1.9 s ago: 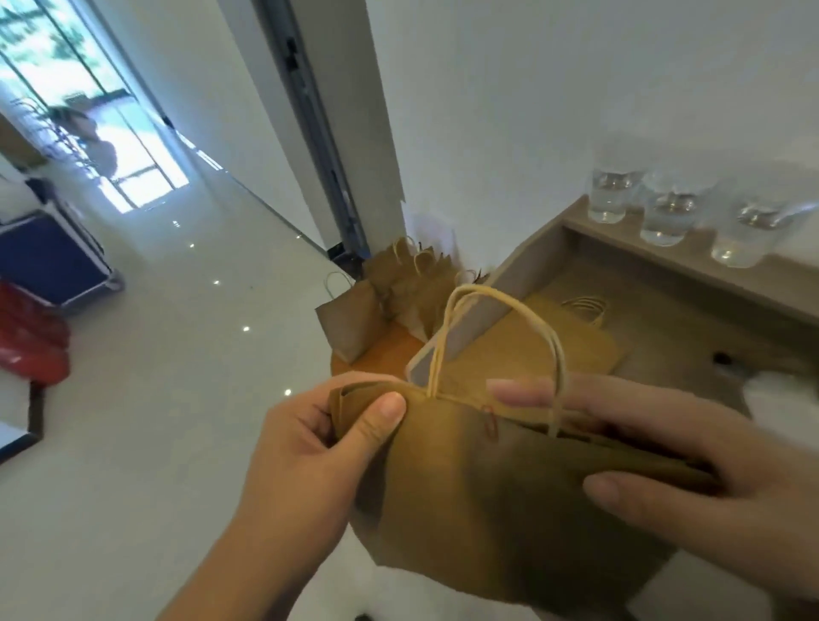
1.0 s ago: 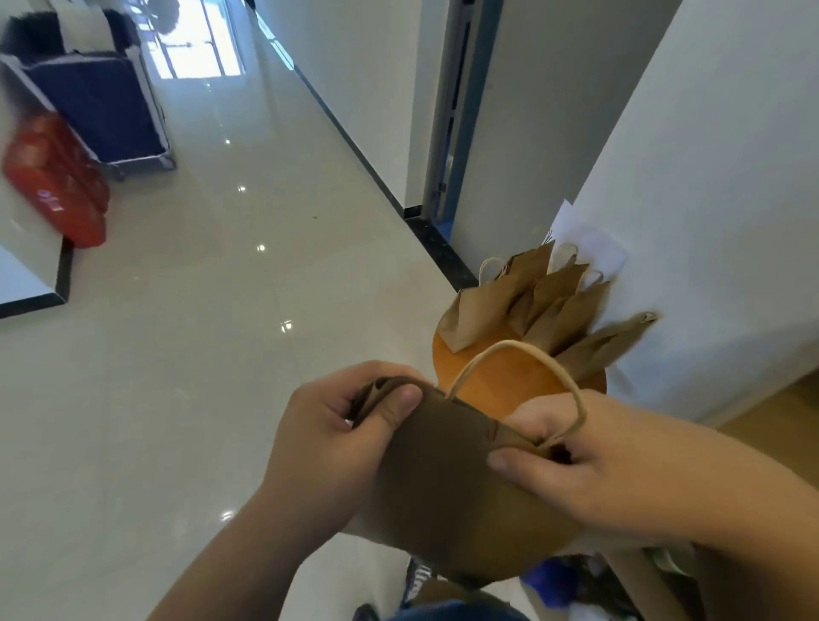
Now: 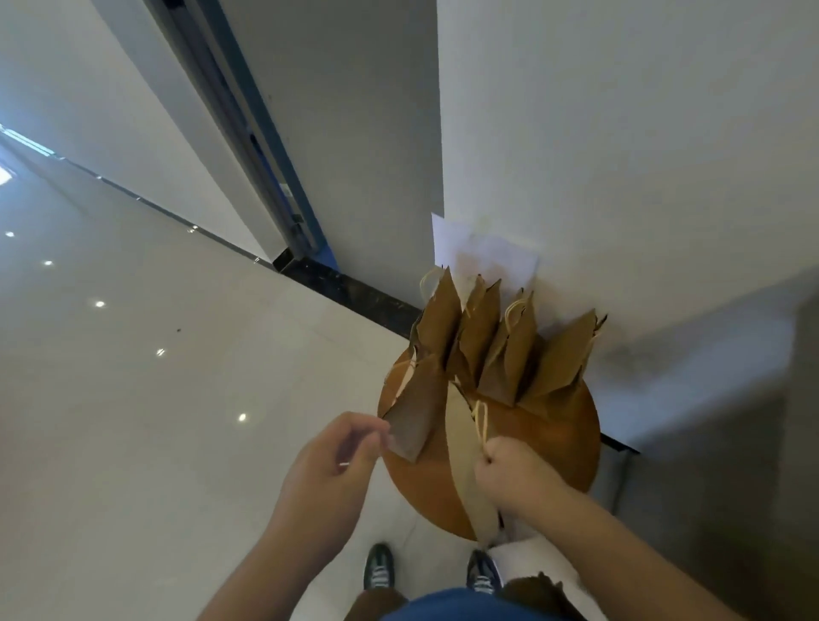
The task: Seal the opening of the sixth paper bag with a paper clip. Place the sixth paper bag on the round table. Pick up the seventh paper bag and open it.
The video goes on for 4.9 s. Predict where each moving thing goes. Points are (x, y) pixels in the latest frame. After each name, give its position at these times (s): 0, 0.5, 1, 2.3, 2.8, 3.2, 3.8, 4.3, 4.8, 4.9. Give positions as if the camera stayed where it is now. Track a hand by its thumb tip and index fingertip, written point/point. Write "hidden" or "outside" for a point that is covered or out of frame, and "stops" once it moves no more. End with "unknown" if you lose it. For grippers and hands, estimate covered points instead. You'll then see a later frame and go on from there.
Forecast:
brown paper bag with handles: (471, 461) (445, 402) (463, 424) stops
left hand: (376, 432)/(397, 426) (355, 324)/(365, 331) (444, 347)/(460, 331) outside outside outside outside outside outside outside
right hand: (473, 461)/(478, 480) (448, 402)/(451, 403) (471, 415)/(504, 415) outside outside outside outside outside outside outside

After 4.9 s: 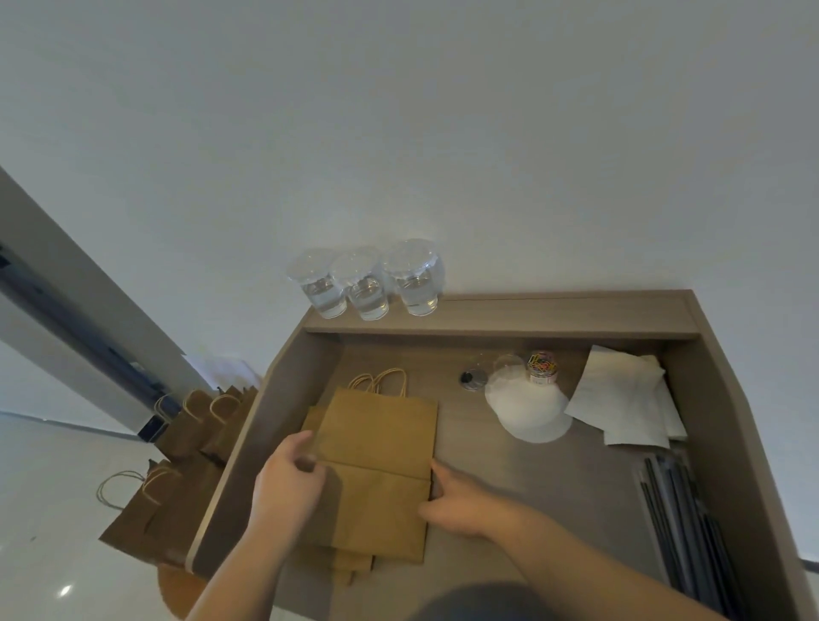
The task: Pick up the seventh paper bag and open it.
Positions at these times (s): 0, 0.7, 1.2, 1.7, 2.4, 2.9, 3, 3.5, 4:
brown paper bag with handles: (374, 474) (407, 442) (460, 388) (487, 544) (214, 496) (241, 470) (259, 476) (265, 483) (240, 423)
left hand: (322, 462)/(310, 431) (397, 458)/(402, 417) (401, 437)/(415, 436) (407, 374)/(455, 414) (366, 479)/(395, 435) (352, 440)/(373, 392) (354, 422)/(370, 388) (317, 397)/(347, 369) (327, 398)/(332, 414)
right hand: (416, 511)/(414, 459) (461, 433)/(449, 435) (511, 400)/(514, 386) (569, 442)/(565, 452) (380, 407)/(456, 376) (407, 452)/(408, 486) (435, 476)/(429, 505) (512, 529)/(501, 509) (444, 403)/(442, 382)

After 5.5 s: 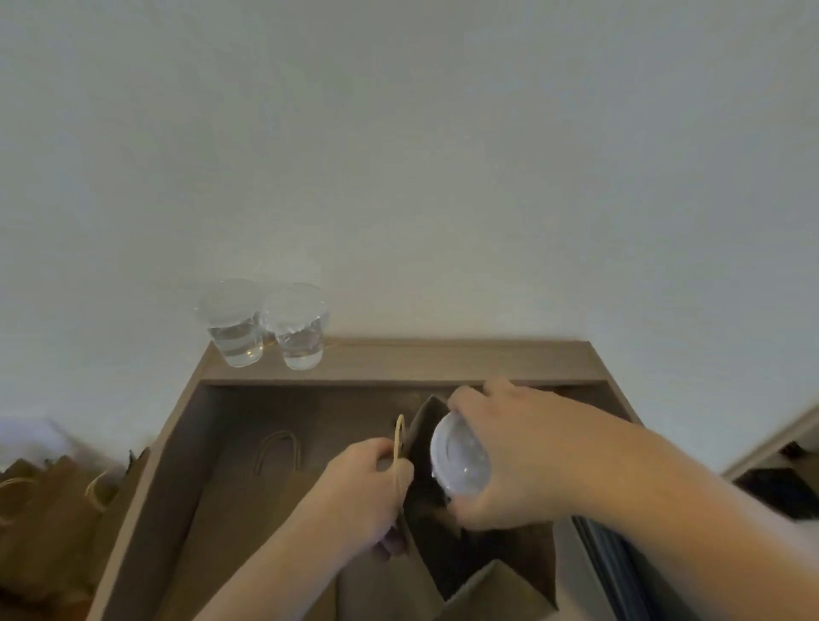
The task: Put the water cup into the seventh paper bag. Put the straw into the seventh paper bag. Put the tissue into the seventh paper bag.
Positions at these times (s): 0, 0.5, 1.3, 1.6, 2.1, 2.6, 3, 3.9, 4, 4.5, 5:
brown paper bag with handles: (480, 538) (461, 484) (457, 516) (464, 519) (463, 523) (479, 533) (457, 511) (460, 506) (463, 506) (456, 521) (452, 472)
clear lidded cup of water: (461, 455) (422, 531) (435, 537) (435, 537) (435, 537) (435, 537) (435, 537) (435, 537) (435, 537) (435, 537) hidden
wrapped black straw: hidden hidden hidden hidden (608, 499) (542, 392) hidden hidden hidden hidden hidden
white tissue: (543, 429) (543, 429) (543, 429) (543, 429) (543, 429) (543, 429) (543, 429) (536, 417) (538, 416) (540, 414) (388, 445)
left hand: (406, 469)/(418, 479) (391, 480)/(400, 494) (387, 474)/(396, 458) (398, 475)/(409, 464) (400, 467)/(412, 458) (407, 471)/(425, 468) (390, 460)/(406, 438) (394, 466)/(421, 434) (395, 465)/(422, 433) (385, 471)/(410, 445) (409, 484)/(401, 475)
right hand: (447, 517)/(443, 414) (447, 542)/(428, 481) (593, 548)/(598, 553) (595, 570)/(608, 571) (603, 543)/(614, 549) (510, 430)/(511, 418) (579, 383)/(562, 377) (530, 447)/(525, 438) (532, 444)/(528, 446) (548, 422)/(547, 421) (427, 494)/(431, 486)

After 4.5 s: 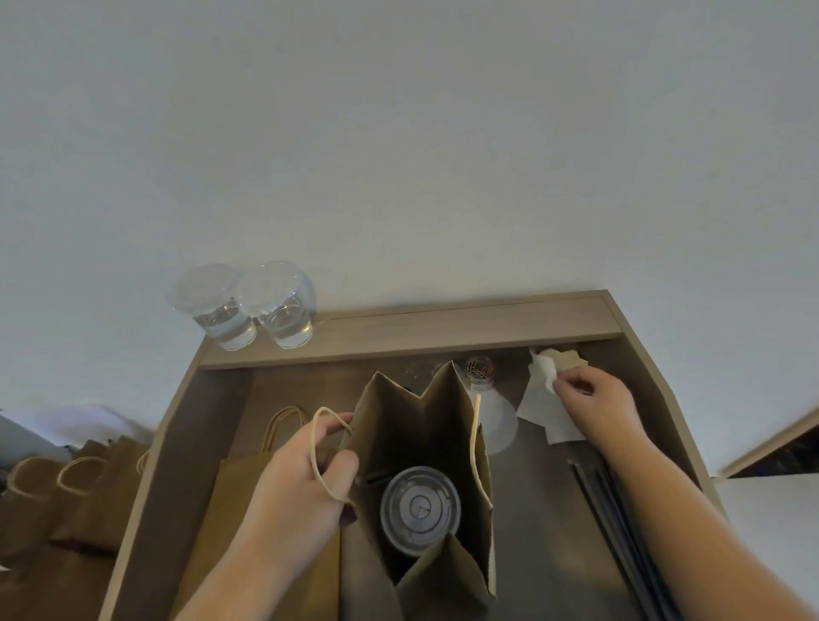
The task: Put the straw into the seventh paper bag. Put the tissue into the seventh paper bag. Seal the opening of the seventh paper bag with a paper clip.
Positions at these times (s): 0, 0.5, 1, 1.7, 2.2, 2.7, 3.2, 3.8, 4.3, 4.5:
brown paper bag with handles: (422, 499) (423, 448) (407, 519) (448, 501) (446, 496) (434, 522) (431, 525) (419, 552) (392, 546) (394, 548)
white tissue: (546, 375) (302, 434) (401, 490) (444, 518) (444, 518) (444, 518) (444, 518) hidden hidden hidden
left hand: (350, 450)/(370, 424) (379, 461)/(369, 453) (353, 455)/(359, 444) (371, 493)/(386, 458) (414, 575)/(385, 506) unknown
right hand: (556, 383)/(554, 382) (345, 485)/(348, 477) (424, 498)/(422, 477) outside/(450, 544) unknown

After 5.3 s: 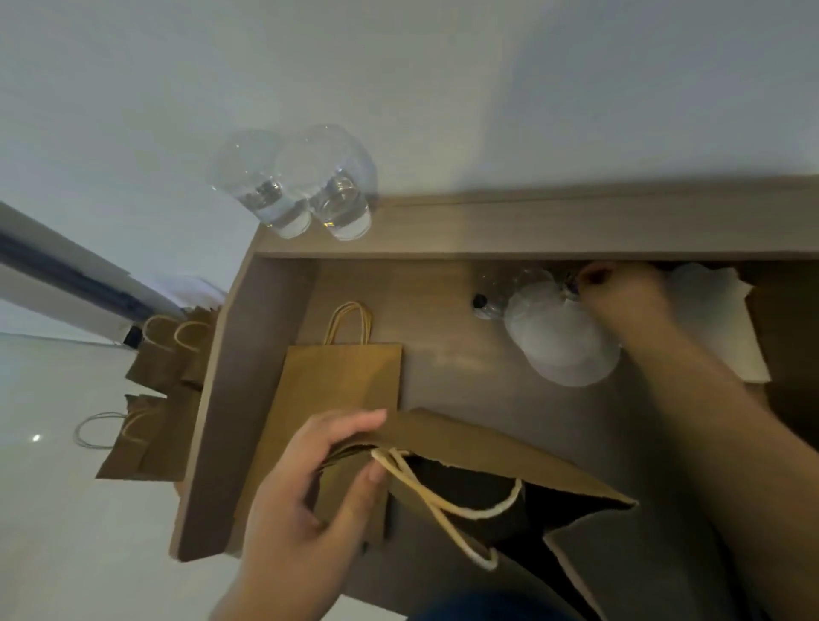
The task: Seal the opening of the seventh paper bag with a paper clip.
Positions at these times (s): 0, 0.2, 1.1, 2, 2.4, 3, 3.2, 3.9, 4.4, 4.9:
brown paper bag with handles: (480, 493) (480, 510) (415, 553) (435, 550) (445, 543) (443, 523) (436, 520) (507, 521) outside outside
yellow paper clip: hidden hidden (434, 413) hidden hidden (444, 485) (454, 490) (499, 513) outside outside
left hand: (376, 463)/(377, 412) (380, 465)/(381, 410) (431, 406)/(433, 418) (435, 544)/(460, 479) (453, 486)/(450, 473) (432, 492)/(451, 473) (426, 487)/(450, 481) (411, 499)/(405, 442) outside outside
right hand: (591, 282)/(591, 294) (592, 276)/(593, 286) (444, 408)/(431, 383) (460, 459)/(445, 464) (435, 494)/(441, 501) (447, 487)/(455, 479) (440, 485)/(446, 472) (583, 577)/(568, 579) outside outside

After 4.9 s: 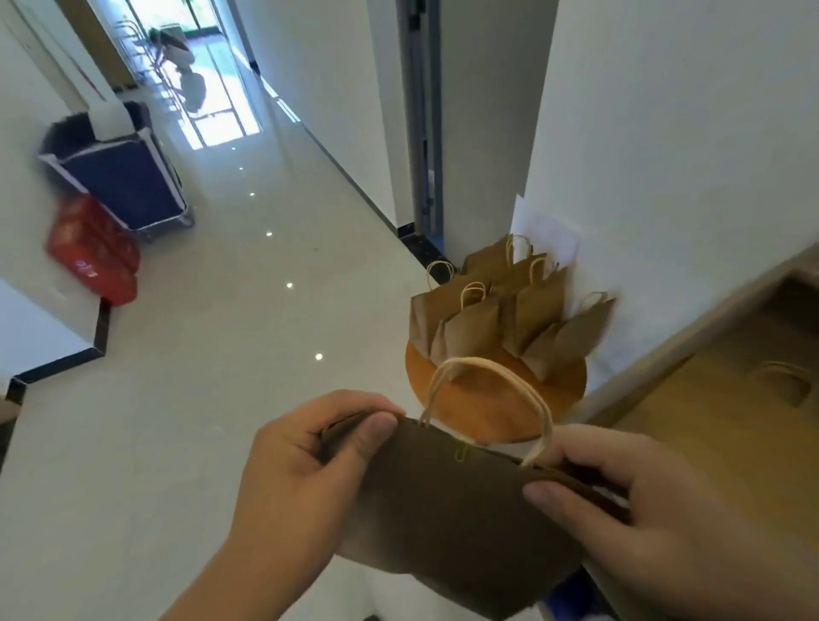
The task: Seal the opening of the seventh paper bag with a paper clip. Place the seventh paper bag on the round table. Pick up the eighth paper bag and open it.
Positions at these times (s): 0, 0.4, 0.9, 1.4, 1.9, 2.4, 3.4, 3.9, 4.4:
brown paper bag with handles: (461, 519) (365, 416) (461, 346) (485, 340) stops
yellow paper clip: (462, 451) (369, 361) hidden hidden hidden hidden hidden hidden hidden
brown paper bag with handles: (729, 442) (729, 442) (729, 442) (729, 442) (729, 442) (729, 442) (704, 440) (716, 457) (761, 479)
left hand: (392, 418)/(415, 411) (340, 340)/(344, 322) (436, 260)/(442, 241) (445, 230)/(454, 222) (461, 242)/(469, 241) (585, 293)/(607, 285) (676, 397)/(698, 364) (673, 379)/(688, 353) (672, 381)/(688, 352)
right hand: (528, 494)/(524, 490) (351, 389)/(352, 399) (461, 323)/(459, 331) (485, 314)/(491, 329) (462, 307)/(487, 331) (622, 370)/(627, 358) (756, 468)/(779, 489) (789, 494)/(802, 518) outside

